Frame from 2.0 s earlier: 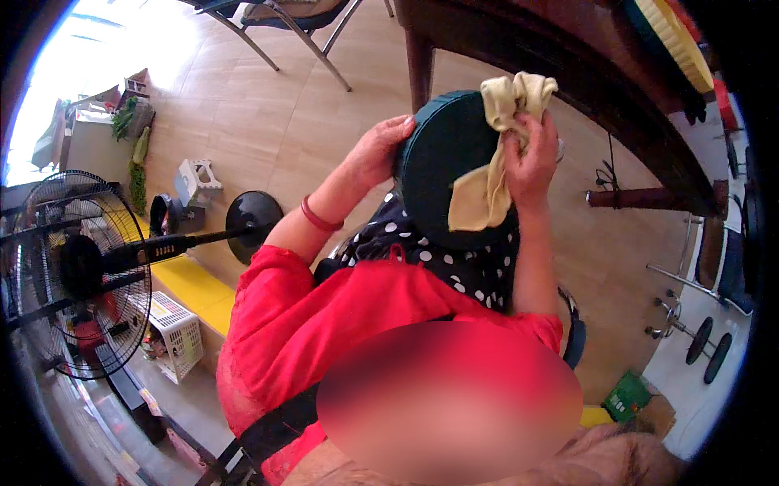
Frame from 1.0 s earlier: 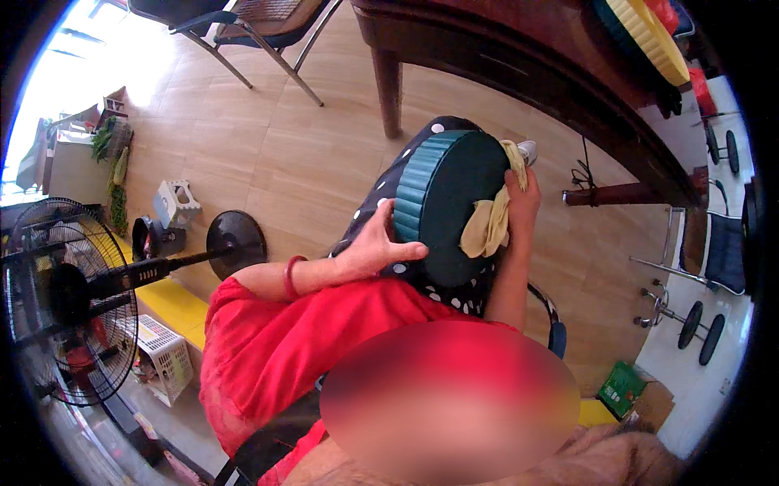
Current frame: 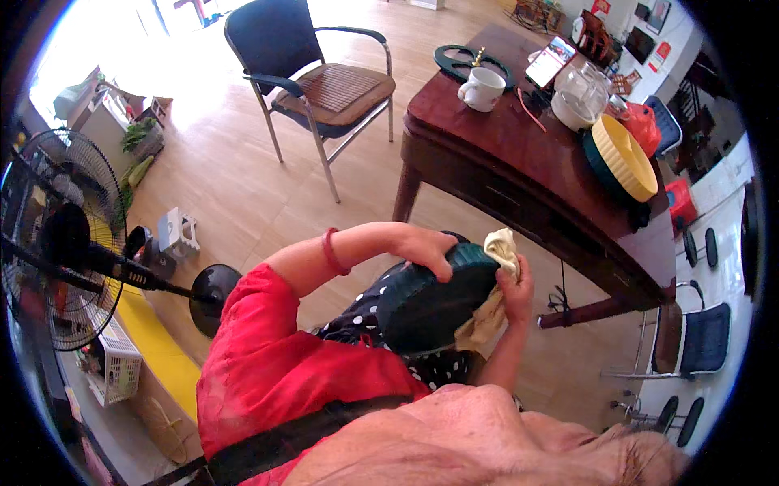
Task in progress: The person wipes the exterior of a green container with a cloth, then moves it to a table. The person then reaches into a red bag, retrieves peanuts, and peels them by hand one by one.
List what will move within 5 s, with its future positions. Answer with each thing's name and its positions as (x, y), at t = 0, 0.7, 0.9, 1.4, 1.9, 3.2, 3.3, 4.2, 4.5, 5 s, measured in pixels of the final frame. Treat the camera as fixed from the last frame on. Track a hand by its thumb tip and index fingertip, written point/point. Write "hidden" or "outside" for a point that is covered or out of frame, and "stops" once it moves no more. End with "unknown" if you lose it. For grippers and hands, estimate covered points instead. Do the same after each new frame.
dark green round divided container: (438, 298) (490, 304) (492, 297) (461, 294) (428, 305) (457, 300) (456, 301) (458, 303) (452, 291) (458, 292)
pale yellow cloth: (494, 279) (547, 317) (548, 314) (526, 285) (501, 300) (518, 315) (517, 316) (513, 289) (480, 262) (486, 263)
left hand: (444, 281)/(451, 265) (449, 321)/(452, 282) (455, 306)/(453, 274) (442, 303)/(447, 262) (433, 304)/(444, 270) (434, 299)/(445, 256) (434, 299)/(445, 256) (457, 302)/(461, 272) (457, 299)/(456, 270) (460, 296)/(462, 267)
right hand: (492, 271)/(503, 254) (542, 315)/(560, 308) (542, 313)/(563, 302) (502, 313)/(529, 287) (472, 323)/(493, 301) (496, 325)/(517, 318) (496, 325)/(518, 316) (497, 314)/(509, 294) (478, 279)/(483, 268) (481, 280)/(489, 271)

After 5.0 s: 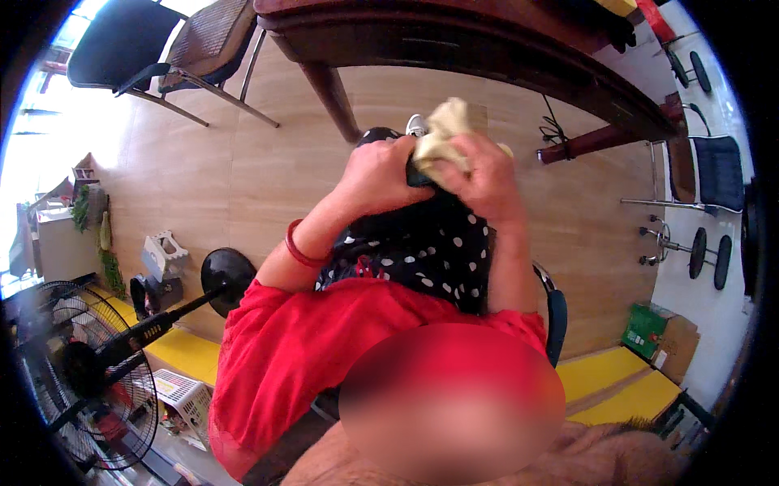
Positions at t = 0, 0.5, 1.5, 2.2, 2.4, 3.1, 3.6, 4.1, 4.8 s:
dark green round divided container: (421, 185) (452, 160) (436, 171) (414, 163) (446, 155) (410, 174) (418, 176) stops
pale yellow cloth: (443, 136) (521, 164) (457, 124) (417, 126) (483, 137) (434, 133) (448, 132) stops
left hand: (426, 190)/(415, 151) (413, 184)/(395, 139) (432, 175)/(418, 148) (427, 169)/(411, 136) (436, 176)/(422, 137) (385, 294)/(399, 271) (346, 306)/(347, 304) (365, 292)/(372, 287) (365, 265)/(365, 267)
right hand: (443, 161)/(452, 144) (528, 151)/(520, 142) (460, 140)/(465, 124) (426, 130)/(432, 105) (478, 120)/(480, 108) (435, 124)/(437, 104) (446, 120)/(442, 100) (449, 120)/(447, 102) (452, 123)/(446, 106)

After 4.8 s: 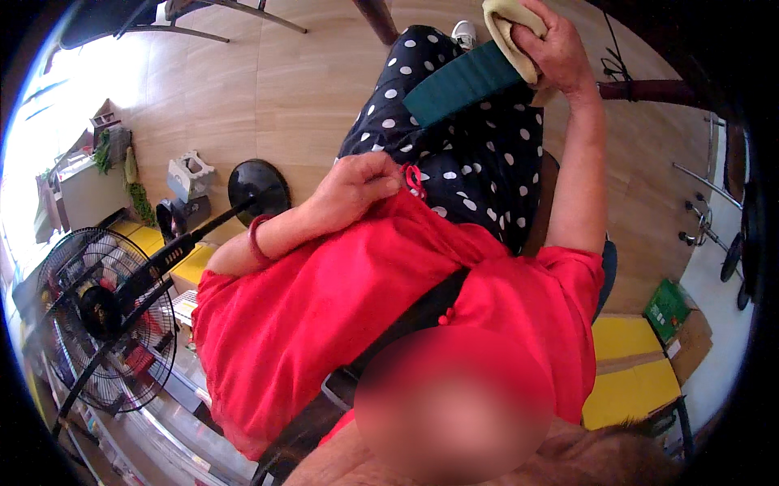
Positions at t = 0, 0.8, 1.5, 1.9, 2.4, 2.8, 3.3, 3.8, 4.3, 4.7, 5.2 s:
dark green round divided container: (464, 84) (458, 97) (472, 104) (472, 99) (471, 98) (475, 92) (471, 90) (467, 93) (463, 77) (457, 101) (487, 93)
pale yellow cloth: (511, 34) (501, 38) (514, 50) (515, 44) (516, 49) (513, 41) (515, 43) (501, 40) (546, 90) (504, 42) (545, 102)
left hand: (391, 188)/(392, 189) (404, 206)/(397, 193) (386, 171)/(392, 181) (398, 171)/(414, 163) (407, 159)/(418, 150) (455, 169)/(467, 157) (459, 176)/(470, 160) (392, 126)/(387, 105) (398, 111)/(383, 48) (434, 112)/(411, 66) (461, 119)/(432, 75)
right hand: (511, 23)/(503, 2) (501, 39)/(497, 16) (513, 47)/(514, 23) (511, 41)/(512, 20) (515, 41)/(515, 21) (509, 32)/(508, 15) (514, 35)/(516, 13) (503, 33)/(507, 13) (554, 48)/(536, 43) (494, 55)/(495, 33) (546, 73)/(543, 54)

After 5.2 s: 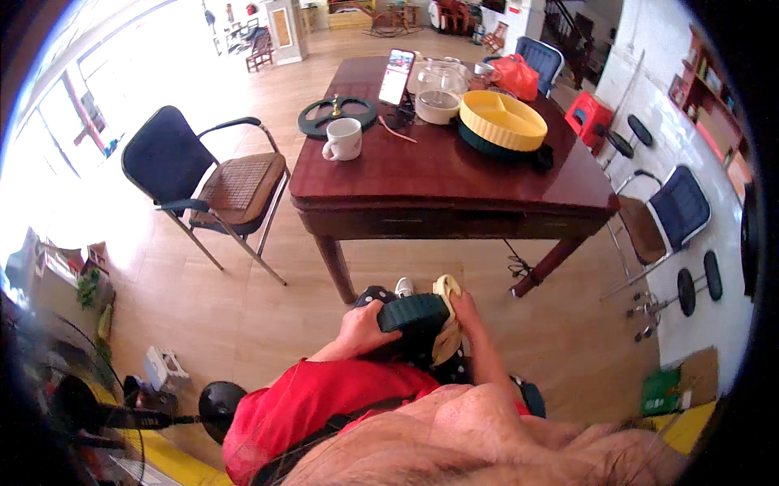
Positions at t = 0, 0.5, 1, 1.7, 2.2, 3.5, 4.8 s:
dark green round divided container: (411, 318) (383, 337) (396, 334) (400, 336) (401, 336) (405, 321) (417, 343)
pale yellow cloth: (447, 313) (408, 295) (417, 296) (422, 294) (425, 298) (431, 289) (415, 292)
white mug: (343, 140) (343, 140) (339, 139) (367, 207) (377, 235) (362, 157) (362, 157)
left hand: (398, 333)/(381, 313) (376, 305)/(371, 272) (331, 145)/(335, 153) (341, 233)/(367, 234) (342, 251)/(372, 249) (375, 335)/(378, 303) (407, 334)/(398, 319)
right hand: (442, 296)/(441, 286) (406, 301)/(405, 286) (413, 297)/(410, 285) (414, 295)/(413, 282) (417, 297)/(414, 286) (432, 292)/(430, 279) (410, 310)/(411, 296)

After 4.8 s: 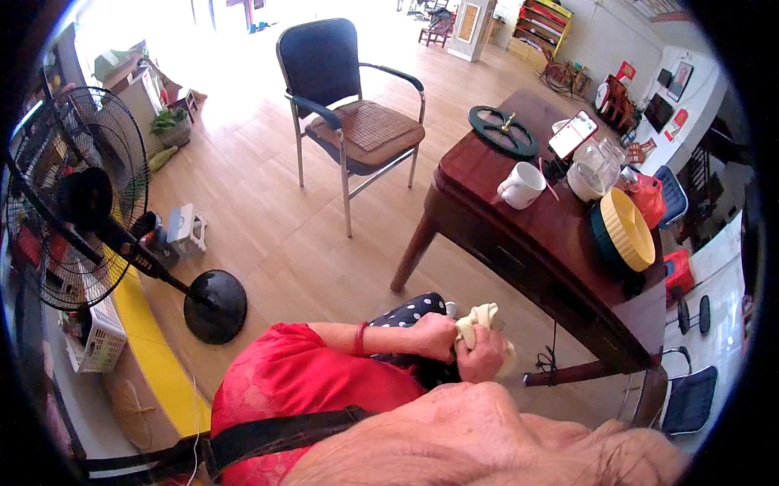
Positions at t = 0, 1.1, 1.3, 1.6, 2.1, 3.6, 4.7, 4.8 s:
dark green round divided container: (441, 368) (507, 359) (507, 397) (606, 341) (651, 233) (641, 227) stops
pale yellow cloth: (480, 326) (446, 318) (453, 325) (482, 384) (561, 378) (641, 318) stops
red plastic bag of peanuts: (646, 198) (646, 198) (646, 198) (646, 198) (646, 198) (646, 198) (662, 208) (664, 211)
left hand: (451, 356)/(453, 338) (448, 384)/(452, 357) (441, 409)/(455, 398) (537, 364)/(550, 353) (638, 258)/(649, 240) (549, 301)/(561, 286) (540, 305)/(543, 299) (539, 306)/(542, 299)
right hand: (471, 339)/(482, 328) (474, 367)/(461, 352) (485, 389)/(470, 373) (527, 380)/(511, 364) (599, 370)/(591, 357) (661, 265)/(664, 270) (671, 225)/(670, 225) (674, 227)/(673, 227)

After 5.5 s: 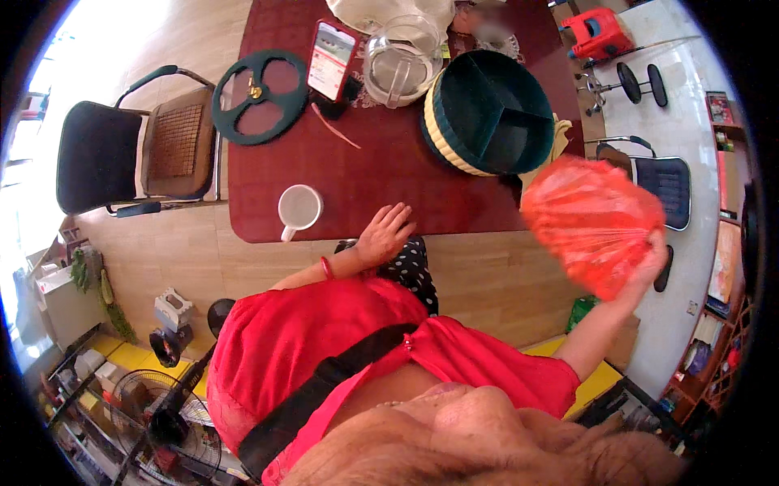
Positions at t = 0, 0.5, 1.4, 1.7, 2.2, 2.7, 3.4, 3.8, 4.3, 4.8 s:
red plastic bag of peanuts: (593, 222) (399, 162) (395, 163) (394, 170) (388, 167) (391, 175) (387, 211) stops
peanut in its shell: hidden hidden hidden hidden hidden (430, 156) (366, 258) (347, 305) (356, 310) (343, 301)
left hand: (405, 239)/(414, 222) (360, 184)/(363, 176) (380, 220)/(381, 215) (372, 222)/(374, 213) (403, 221)/(404, 201) (390, 223)/(385, 207) (346, 267)/(354, 258) (335, 302)/(337, 301) (348, 312)/(344, 307) (331, 303)/(334, 293)
right hand: (649, 229)/(639, 205) (456, 195)/(450, 179) (399, 185)/(391, 178) (411, 157)/(409, 138) (410, 159)/(410, 148) (432, 160)/(428, 149) (370, 263)/(373, 252) (347, 311)/(348, 303) (355, 314)/(357, 304) (338, 305)/(343, 302)

